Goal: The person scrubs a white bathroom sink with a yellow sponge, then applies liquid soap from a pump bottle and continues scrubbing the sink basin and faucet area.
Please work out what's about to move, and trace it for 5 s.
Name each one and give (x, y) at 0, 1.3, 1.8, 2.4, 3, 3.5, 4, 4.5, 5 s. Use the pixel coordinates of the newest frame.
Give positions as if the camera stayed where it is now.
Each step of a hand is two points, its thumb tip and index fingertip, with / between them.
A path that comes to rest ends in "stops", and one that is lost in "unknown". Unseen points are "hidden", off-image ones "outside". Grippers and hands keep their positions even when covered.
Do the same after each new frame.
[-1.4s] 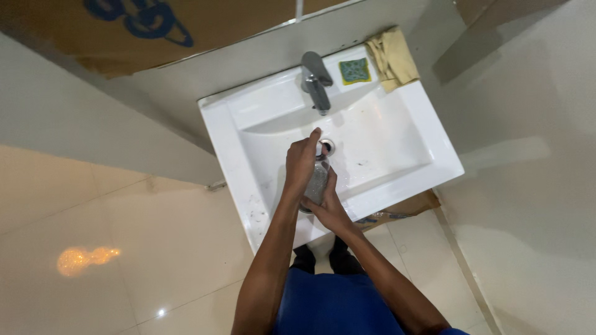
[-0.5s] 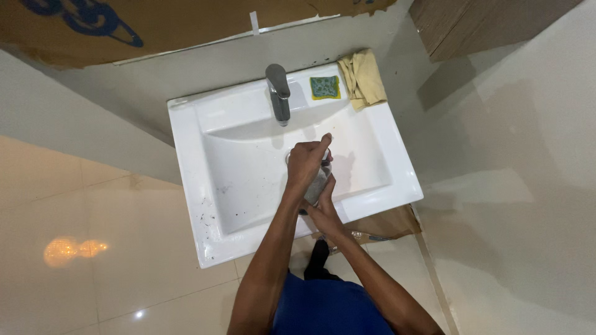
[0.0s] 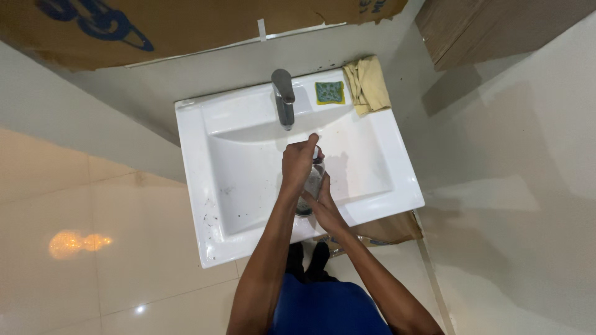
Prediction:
clear soap pump bottle: (312, 184) (328, 163) (336, 181) (328, 219) (302, 228) (255, 238) (215, 250) (202, 253) (196, 226)
left hand: (316, 135)/(321, 158) (354, 122)/(349, 118) (360, 168)/(361, 137) (355, 197)/(348, 168) (312, 205)/(294, 179) (258, 218)/(237, 195) (212, 227)/(198, 208) (200, 229)/(191, 211) (189, 195)/(180, 177)
right hand: (302, 190)/(318, 167) (316, 171)/(335, 154) (309, 200)/(351, 172) (312, 229)/(342, 195) (294, 247)/(311, 203) (251, 259)/(268, 213) (212, 271)/(232, 226) (196, 270)/(224, 226) (185, 242)/(218, 198)

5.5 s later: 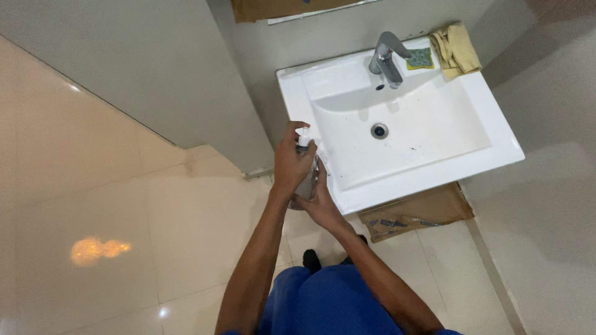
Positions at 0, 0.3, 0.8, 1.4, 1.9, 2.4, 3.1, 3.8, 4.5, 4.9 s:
clear soap pump bottle: (306, 178) (307, 189) (318, 211) (339, 234) (385, 240) (402, 231) (374, 158) (354, 125) (357, 104) (353, 101)
left hand: (313, 142)/(305, 127) (315, 155)/(308, 141) (328, 176)/(323, 163) (343, 200)/(335, 187) (397, 205)/(390, 192) (425, 198)/(420, 185) (388, 121)/(382, 114) (349, 88)/(358, 107) (341, 67)/(352, 85) (332, 64)/(345, 82)
right hand: (288, 196)/(320, 158) (292, 205)/(320, 168) (300, 228)/(332, 188) (321, 252)/(345, 203) (363, 250)/(386, 206) (374, 237)/(412, 205) (344, 179)/(383, 140) (338, 152)/(350, 115) (342, 127)/(346, 100) (339, 126)/(344, 99)

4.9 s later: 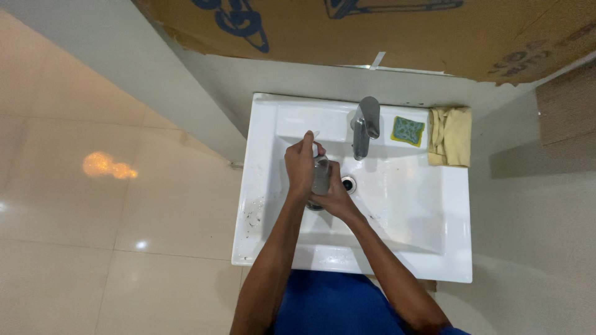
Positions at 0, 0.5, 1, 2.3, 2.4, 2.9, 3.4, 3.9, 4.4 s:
clear soap pump bottle: (319, 179) (291, 176) (295, 170) (460, 188) (467, 188) (465, 186) (477, 183) stops
yellow and green sponge: (407, 131) (407, 131) (407, 131) (407, 131) (407, 131) (407, 131) (407, 131) (402, 136) (401, 154)
left hand: (308, 134)/(320, 153) (268, 134)/(284, 151) (281, 130)/(294, 144) (436, 183)/(460, 168) (438, 186)/(466, 169) (437, 185)/(466, 166) (408, 166)/(426, 148) (392, 157)/(404, 136) (396, 157)/(394, 149)
right hand: (303, 194)/(321, 162) (282, 195)/(295, 162) (289, 191)/(302, 159) (433, 200)/(476, 182) (440, 197)/(479, 181) (439, 193)/(479, 177) (411, 198)/(426, 183) (400, 169)/(411, 144) (408, 167)/(416, 152)

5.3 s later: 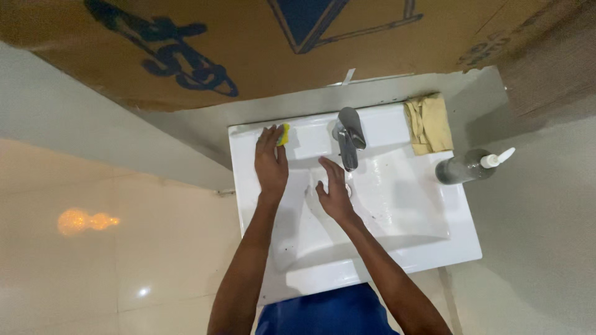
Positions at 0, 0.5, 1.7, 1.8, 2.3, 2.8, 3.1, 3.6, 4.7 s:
yellow and green sponge: (279, 135) (292, 144) (299, 134) (313, 138) (327, 164) (341, 175) (342, 176) (334, 173) (345, 177)
left hand: (279, 146)/(279, 129) (287, 156)/(293, 133) (305, 143)/(309, 129) (317, 147)/(322, 130) (322, 160)/(324, 156) (337, 172)/(340, 164) (346, 178)/(345, 169) (332, 167)/(337, 169) (339, 174)/(345, 168)
right hand: (320, 184)/(321, 159) (322, 171)/(324, 143) (338, 174)/(330, 147) (336, 176)/(332, 150) (365, 144)/(364, 142) (353, 134)/(348, 121) (354, 134)/(348, 121) (354, 134)/(349, 122) (357, 137)/(355, 128)

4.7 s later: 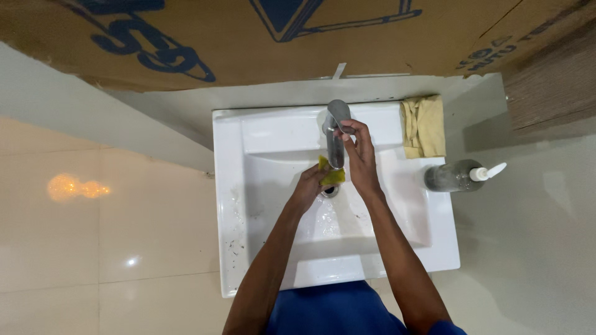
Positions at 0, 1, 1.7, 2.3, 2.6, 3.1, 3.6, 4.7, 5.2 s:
yellow and green sponge: (331, 172) (262, 125) (297, 145) (290, 142) (296, 140) (293, 138) (293, 143) (300, 118) (242, 116)
left hand: (325, 169)/(332, 163) (260, 140)/(262, 111) (294, 158)/(302, 139) (288, 148)/(293, 136) (297, 157)/(301, 140) (295, 150)/(300, 134) (288, 142)/(290, 134) (298, 135)/(311, 116) (240, 130)/(242, 114)
right hand: (344, 135)/(342, 125) (297, 182)/(298, 156) (316, 167)/(311, 142) (319, 168)/(315, 141) (316, 169)/(311, 141) (314, 169)/(308, 142) (301, 152)/(306, 147) (308, 168)/(311, 143) (284, 157)/(283, 133)

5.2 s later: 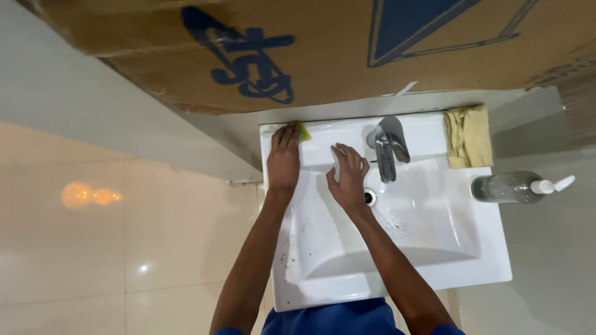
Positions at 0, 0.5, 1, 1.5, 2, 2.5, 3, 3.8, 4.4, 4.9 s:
yellow and green sponge: (295, 132) (334, 128) (334, 140) (345, 147) (310, 151) (340, 153) (301, 153) (281, 161) (269, 131) (266, 128)
left hand: (293, 145)/(295, 130) (335, 138)/(338, 124) (334, 154)/(342, 142) (347, 166)/(353, 147) (314, 166)/(317, 149) (339, 172)/(349, 156) (302, 175)/(310, 155) (281, 182)/(291, 167) (268, 152)/(277, 134) (268, 146)/(274, 130)
right hand: (333, 171)/(334, 147) (347, 174)/(352, 150) (356, 175)/(360, 151) (358, 177)/(369, 150) (367, 181)/(367, 153) (358, 183)/(357, 157) (320, 183)/(315, 159) (301, 186)/(294, 172) (288, 161)/(281, 138) (287, 157)/(279, 134)

